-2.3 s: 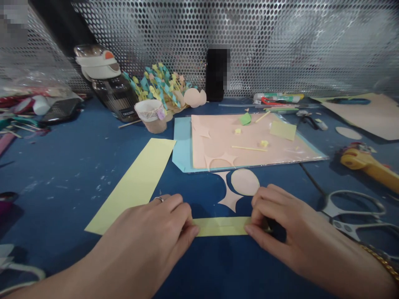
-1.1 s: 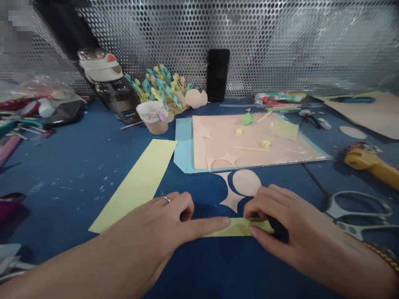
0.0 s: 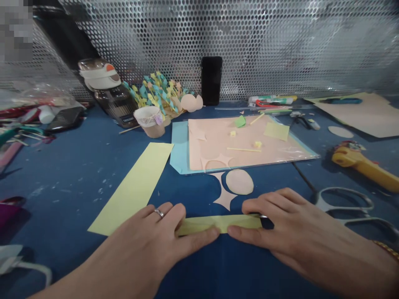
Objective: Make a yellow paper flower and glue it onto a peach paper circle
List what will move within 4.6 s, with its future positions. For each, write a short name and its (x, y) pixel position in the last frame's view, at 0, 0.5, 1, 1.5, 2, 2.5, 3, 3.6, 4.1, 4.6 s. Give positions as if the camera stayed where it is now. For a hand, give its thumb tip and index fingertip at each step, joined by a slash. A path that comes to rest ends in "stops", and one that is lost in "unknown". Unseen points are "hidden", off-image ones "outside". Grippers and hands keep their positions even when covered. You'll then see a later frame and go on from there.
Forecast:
yellow paper strip: (218, 223) (218, 225) (218, 226) (223, 223) (233, 198) (233, 182) (230, 189) (232, 177) (219, 152) (203, 149)
right hand: (268, 230)/(231, 235) (278, 229)/(240, 236) (288, 229)/(266, 241) (275, 209)/(256, 207) (252, 193)/(251, 195) (248, 180)/(241, 170) (247, 186)/(244, 190) (254, 169)/(253, 173) (344, 151)/(342, 149) (318, 157)/(311, 151)

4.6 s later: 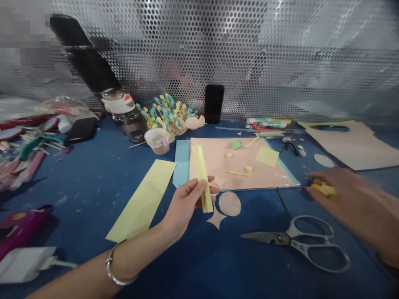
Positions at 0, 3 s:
silver scissors: (292, 239) (241, 196)
left hand: (207, 180)/(215, 180) (211, 194)/(213, 192)
right hand: (292, 192)/(289, 185) (225, 225)/(234, 220)

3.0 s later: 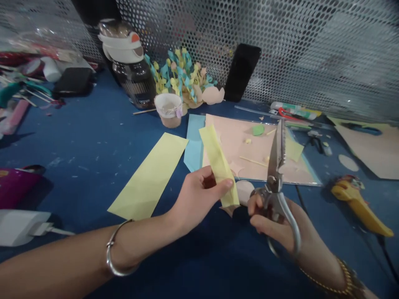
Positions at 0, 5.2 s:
yellow paper strip: (219, 164) (213, 139)
left hand: (233, 181)/(234, 179) (225, 157)/(218, 170)

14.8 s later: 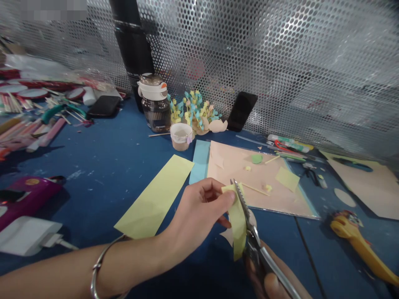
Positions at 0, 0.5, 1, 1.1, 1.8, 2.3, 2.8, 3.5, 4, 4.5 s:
yellow paper strip: (238, 220) (229, 206) (220, 207) stops
narrow yellow paper strip: hidden hidden (225, 200) (228, 201) (208, 226) (220, 232) (238, 238) (250, 213) (270, 217) (269, 216)
silver scissors: (257, 245) (285, 245) (302, 245) (310, 244) (331, 228) stops
thin rolled yellow paper stick: (255, 189) (255, 189) (255, 189) (255, 189) (255, 189) (251, 188) (249, 212) (250, 194) (241, 189) (246, 196)
left hand: (236, 191)/(228, 202) (218, 173)/(215, 180) (201, 175)/(217, 168) (202, 180)/(220, 180) (214, 190)/(215, 197) (222, 194)/(224, 204) (238, 200)/(240, 214) (246, 203)/(253, 208) (243, 201)/(240, 188) (244, 205)/(253, 203)

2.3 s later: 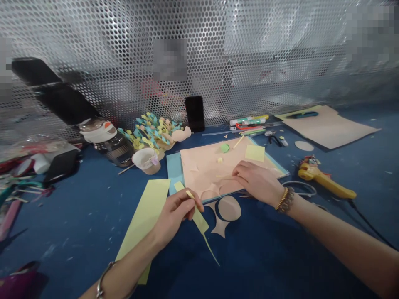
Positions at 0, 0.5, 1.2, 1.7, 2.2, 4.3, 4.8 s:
narrow yellow paper strip: (203, 235) (213, 233) (223, 204) (241, 198) (239, 198) hidden hidden
thin rolled yellow paper stick: (227, 179) (223, 203) (222, 186) (215, 185) (220, 189) hidden hidden
left hand: (196, 200)/(200, 207) (206, 199)/(210, 211) (217, 197)/(225, 198) (215, 196)/(211, 185) (218, 199)/(225, 193) unknown
right hand: (234, 176)/(234, 181) (235, 198)/(235, 197) (226, 207)/(232, 214) (234, 193)/(235, 197) (232, 191)/(233, 194) (199, 115)/(197, 116) unknown

